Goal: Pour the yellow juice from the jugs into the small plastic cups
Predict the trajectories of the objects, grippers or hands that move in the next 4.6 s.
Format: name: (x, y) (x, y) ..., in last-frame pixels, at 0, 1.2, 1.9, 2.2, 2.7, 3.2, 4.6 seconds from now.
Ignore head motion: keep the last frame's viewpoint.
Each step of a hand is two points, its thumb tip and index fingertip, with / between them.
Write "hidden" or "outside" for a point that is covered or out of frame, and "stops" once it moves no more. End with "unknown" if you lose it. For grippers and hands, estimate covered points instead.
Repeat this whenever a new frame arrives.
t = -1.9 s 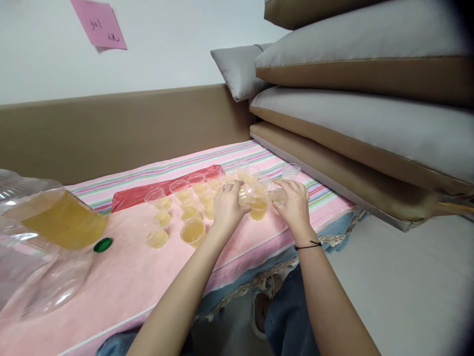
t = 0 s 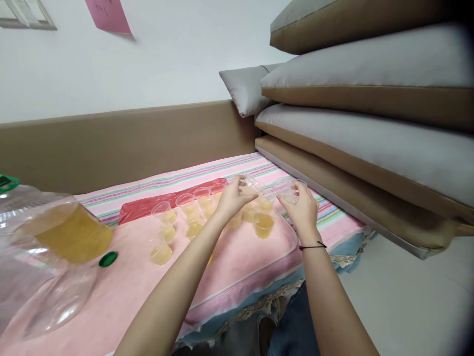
stack of empty clear plastic cups: (248, 188) (262, 181) (261, 180) (253, 180) (238, 223) (239, 267) (231, 274)
empty clear plastic cup: (287, 193) (289, 190) (290, 192) (282, 191) (275, 192) (270, 195) (281, 195)
left hand: (257, 196)/(247, 180) (257, 189)/(267, 178) (263, 189)/(261, 173) (260, 180)/(251, 174) (250, 223)/(240, 213) (244, 280)/(236, 257) (238, 288)/(227, 259)
right hand: (281, 196)/(291, 184) (288, 197)/(293, 182) (289, 198)/(294, 183) (285, 197)/(283, 181) (283, 197)/(276, 183) (279, 195)/(266, 186) (278, 200)/(284, 184)

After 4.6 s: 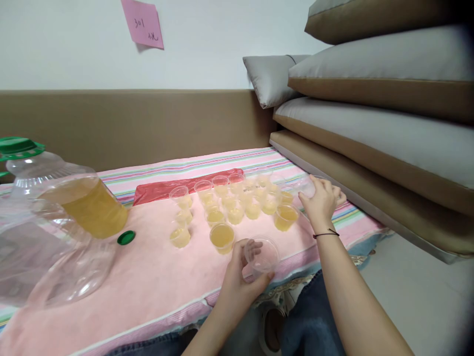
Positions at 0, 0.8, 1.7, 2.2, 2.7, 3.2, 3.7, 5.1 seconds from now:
stack of empty clear plastic cups: (261, 258) (260, 243) (250, 249) (263, 242) (325, 170) (316, 181) (321, 177) (271, 251)
empty clear plastic cup: (305, 187) (278, 210) (257, 241) hidden hidden hidden hidden hidden
short stack of clear plastic cups: hidden (316, 187) (316, 187) (316, 187) (316, 187) (316, 187) (318, 182) (254, 262)
left hand: (271, 272)/(256, 244) (271, 260)/(254, 231) (266, 263)/(253, 235) (267, 260)/(238, 216) (276, 290)/(278, 257) (276, 298)/(279, 265) (275, 290)/(276, 259) (252, 272)/(246, 252)
right hand: (302, 192)/(309, 177) (277, 224)/(267, 197) (266, 255)/(256, 202) (285, 250)/(279, 191) (331, 161)/(345, 141) (318, 177)/(319, 160) (326, 169)/(326, 148) (309, 254)/(299, 195)

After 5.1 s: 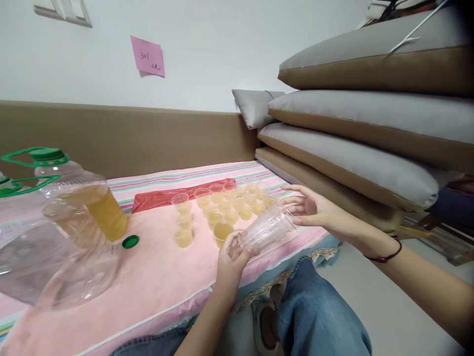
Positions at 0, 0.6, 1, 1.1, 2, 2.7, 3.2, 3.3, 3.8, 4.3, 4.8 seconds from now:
stack of empty clear plastic cups: (267, 228) (269, 230) (267, 233) (270, 231) (270, 236) (301, 190) (294, 190) stops
short stack of clear plastic cups: (256, 234) (258, 236) (257, 239) (258, 238) (259, 242) (294, 195) stops
left hand: (255, 243)/(247, 236) (254, 246)/(247, 236) (259, 250)/(248, 236) (257, 249)/(246, 236) (258, 262)/(248, 236) (268, 248)/(266, 248) unknown
right hand: (290, 221)/(282, 190) (293, 225)/(282, 192) (292, 238)/(275, 195) (294, 235)/(278, 193) (297, 254)/(271, 209) (315, 190)/(306, 173) (301, 189)/(290, 179) (300, 190)/(288, 179) (301, 181)/(298, 185) (271, 220)/(279, 207) (268, 217)/(277, 208)

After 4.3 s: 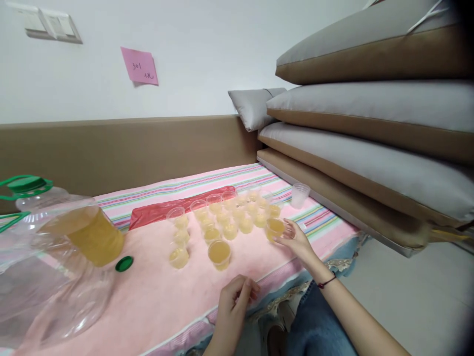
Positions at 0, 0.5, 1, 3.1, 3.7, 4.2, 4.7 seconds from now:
clear plastic cup of yellow juice: (275, 230) (276, 231) (265, 240) (252, 248) (251, 246) (218, 245) (129, 235)
uncapped clear jug with green handle: (48, 292) (48, 292) (48, 292) (61, 284) (88, 292) (81, 302) (116, 277)
left hand: (251, 278)/(260, 296) (242, 281)/(250, 298) (239, 282)/(249, 298) (104, 294)/outside (48, 344)/(21, 305) outside/(37, 300) (70, 332)/(63, 283)
right hand: (273, 236)/(282, 219) (270, 233)/(280, 221) (256, 243)/(267, 228) (240, 260)/(251, 232) (239, 257)/(248, 232) (200, 259)/(210, 229) (82, 258)/(104, 219)

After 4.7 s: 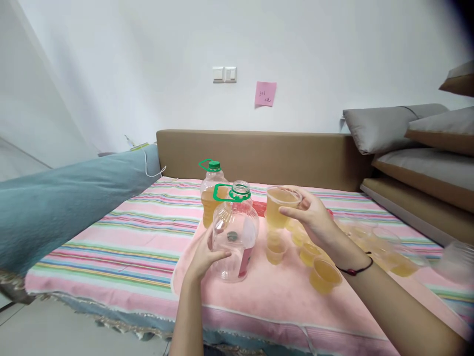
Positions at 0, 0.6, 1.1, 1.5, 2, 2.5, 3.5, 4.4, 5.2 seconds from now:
clear plastic cup of yellow juice: (281, 207) (259, 190) (254, 190) (255, 189) (255, 189) (255, 186) (256, 182) (255, 179) (255, 178)
right hand: (278, 208)/(279, 189) (254, 190)/(257, 175) (248, 189)/(250, 175) (249, 188)/(251, 174) (249, 190)/(250, 175) (248, 189)/(249, 175) (248, 189)/(246, 173) (247, 187)/(241, 174) (246, 187)/(238, 172)

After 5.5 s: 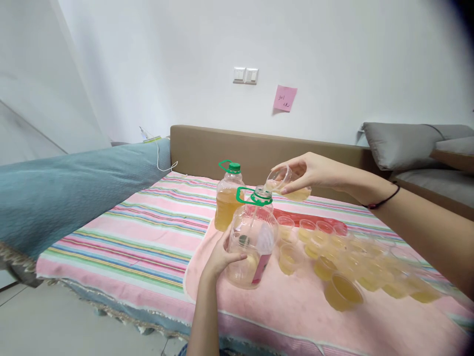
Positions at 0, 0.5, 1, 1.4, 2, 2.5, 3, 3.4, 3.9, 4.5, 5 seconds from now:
clear plastic cup of yellow juice: (289, 183) (289, 182) (288, 181) (287, 179) (284, 176) (271, 174) (268, 181) (268, 181) (268, 180) (271, 184) (286, 185)
right hand: (280, 191)/(268, 177) (282, 191)/(270, 178) (279, 192)/(271, 183) (278, 192)/(269, 182) (274, 191)/(268, 181) (272, 191)/(257, 183) (272, 177)/(248, 186) (271, 183)/(252, 194) (272, 185)/(253, 196) (274, 183)/(252, 193) (290, 181)/(266, 195)

